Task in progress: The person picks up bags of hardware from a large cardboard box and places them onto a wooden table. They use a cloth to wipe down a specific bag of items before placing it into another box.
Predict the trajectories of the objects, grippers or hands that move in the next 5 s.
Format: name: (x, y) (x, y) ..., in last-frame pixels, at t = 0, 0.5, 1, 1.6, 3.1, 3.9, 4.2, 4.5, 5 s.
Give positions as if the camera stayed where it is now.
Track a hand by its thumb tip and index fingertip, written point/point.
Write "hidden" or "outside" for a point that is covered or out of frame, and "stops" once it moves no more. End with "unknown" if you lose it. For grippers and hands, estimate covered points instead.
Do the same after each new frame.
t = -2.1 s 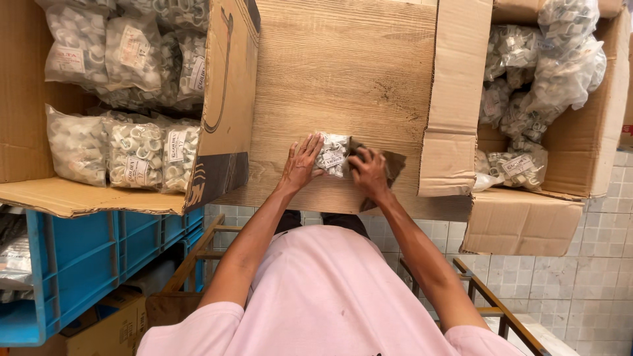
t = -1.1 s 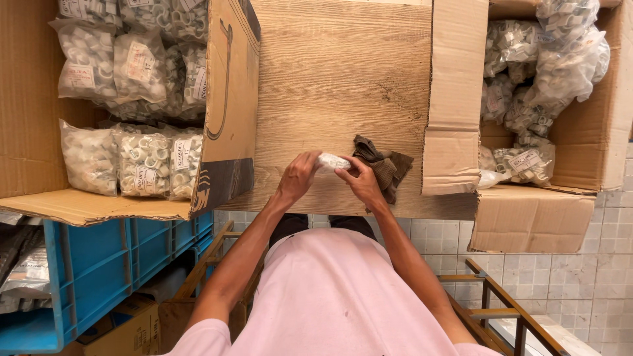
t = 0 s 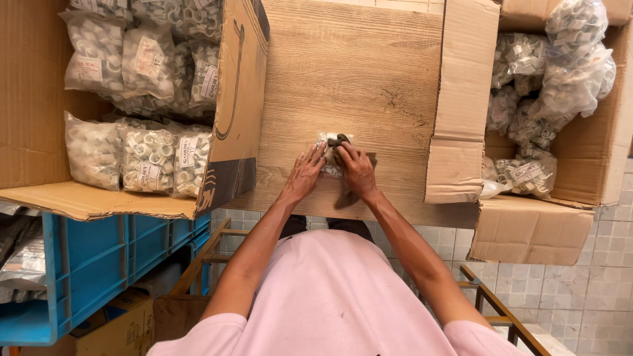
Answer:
dark brown cloth: (351, 170) (357, 164) (360, 165) (356, 171) (370, 173) (382, 171) (378, 171) (365, 167) (359, 157)
right hand: (338, 159)/(336, 148) (352, 150)/(347, 136) (360, 143)/(357, 129) (346, 163)/(341, 151) (363, 160)/(357, 151) (356, 169)/(351, 161) (362, 160)/(356, 152) (361, 154)/(354, 141) (353, 147)/(354, 131)

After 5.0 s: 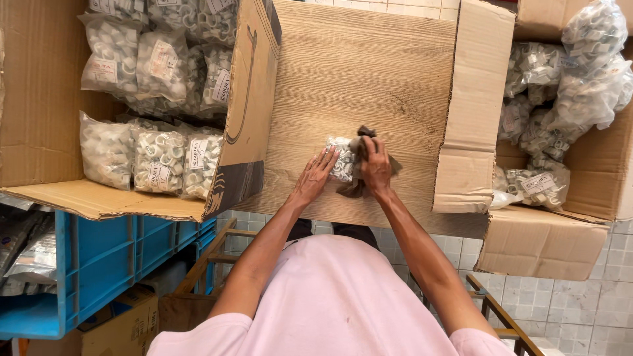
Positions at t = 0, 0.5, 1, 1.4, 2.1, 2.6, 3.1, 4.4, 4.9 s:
dark brown cloth: (367, 164) (367, 156) (379, 169) (386, 173) (371, 160) (373, 163) (372, 163) (365, 164) (373, 169)
left hand: (332, 180)/(338, 154) (330, 177)/(337, 155) (321, 168)/(339, 153) (331, 176)/(336, 151) (328, 172)/(337, 150) (326, 174)/(339, 152) (324, 172)/(339, 154) (337, 181)/(333, 149) (332, 182)/(338, 148)
right hand: (361, 153)/(362, 137) (351, 144)/(346, 136) (377, 155)/(368, 142) (377, 163)/(368, 150) (354, 153)/(346, 143) (370, 151)/(360, 139) (365, 153)/(356, 139) (343, 172)/(339, 154) (363, 165)/(354, 148)

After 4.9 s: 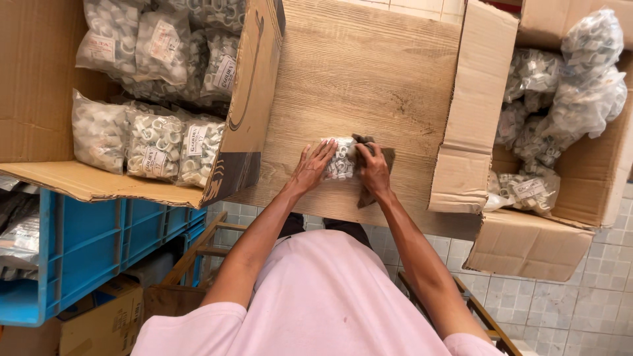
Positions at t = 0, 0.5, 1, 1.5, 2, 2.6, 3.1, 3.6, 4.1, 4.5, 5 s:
small clear bag of white clips: (339, 158) (340, 157) (333, 157) (336, 157) (338, 158) (339, 158) (341, 158) (340, 159) (342, 156) (341, 162) (359, 170)
dark brown cloth: (372, 166) (369, 168) (358, 148) (360, 143) (368, 147) (381, 172) (391, 177) (392, 174) (388, 167) stops
left hand: (330, 177)/(337, 144) (330, 177)/(343, 161) (331, 184)/(338, 171) (325, 181)/(338, 167) (323, 182)/(338, 167) (322, 182)/(338, 168) (330, 182)/(339, 168) (331, 181)/(338, 144) (333, 185)/(336, 158) (330, 176)/(340, 161) (354, 179)/(364, 150)
right hand: (362, 162)/(354, 144) (361, 158)/(360, 141) (341, 149)/(332, 141) (348, 134)/(346, 120) (358, 142)/(355, 125) (366, 169)/(363, 152) (373, 175)/(373, 157) (374, 171)/(372, 158) (347, 180)/(360, 167) (347, 178)/(349, 168) (357, 184)/(360, 173)

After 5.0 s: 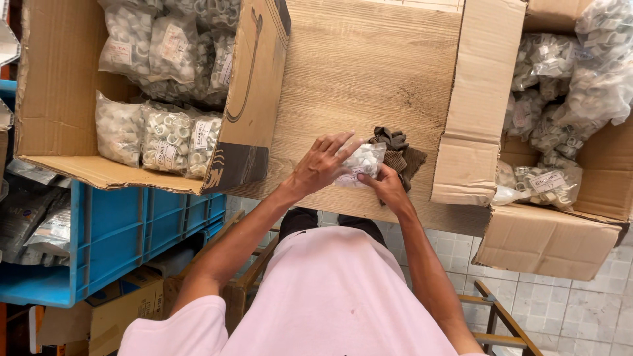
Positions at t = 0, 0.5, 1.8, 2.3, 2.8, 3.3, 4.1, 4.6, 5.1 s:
small clear bag of white clips: (360, 163) (369, 170) (225, 47) (222, 54) stops
labeled clear bag of white hardware: (602, 87) (602, 87) (602, 87) (602, 87) (602, 87) (602, 87) (617, 105) (559, 124) (548, 130)
left hand: (353, 172)/(362, 143) (356, 189)/(376, 180) (219, 91)/(218, 46) (193, 66)/(199, 23) (270, 102)/(289, 71) (407, 180)/(422, 158) (571, 103)/outside (530, 132)/(549, 115) (528, 139)/(540, 122)
right hand: (358, 177)/(361, 166) (372, 183)/(371, 162) (236, 65)/(231, 35) (183, 24)/outside (340, 112)/(352, 76) (459, 179)/(470, 158) (631, 110)/outside (543, 154)/(541, 152) (576, 139)/(596, 128)

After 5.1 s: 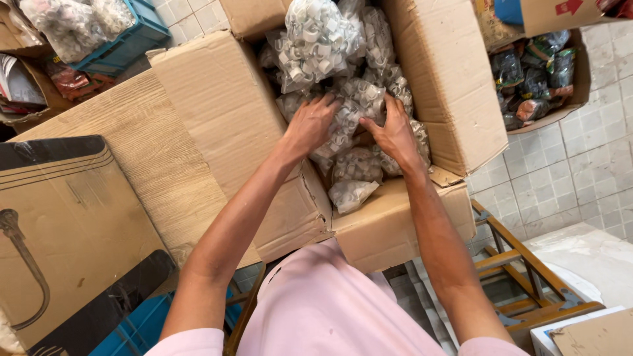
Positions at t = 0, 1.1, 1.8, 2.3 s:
labeled clear bag of white hardware: (354, 109) (319, 200) (211, 235) (219, 226)
left hand: (338, 130)/(339, 108) (280, 228)/(300, 226) (185, 241)/(187, 232) (213, 251)/(201, 234)
right hand: (363, 122)/(381, 93) (337, 212)/(345, 188) (210, 251)/(219, 239) (224, 240)/(238, 230)

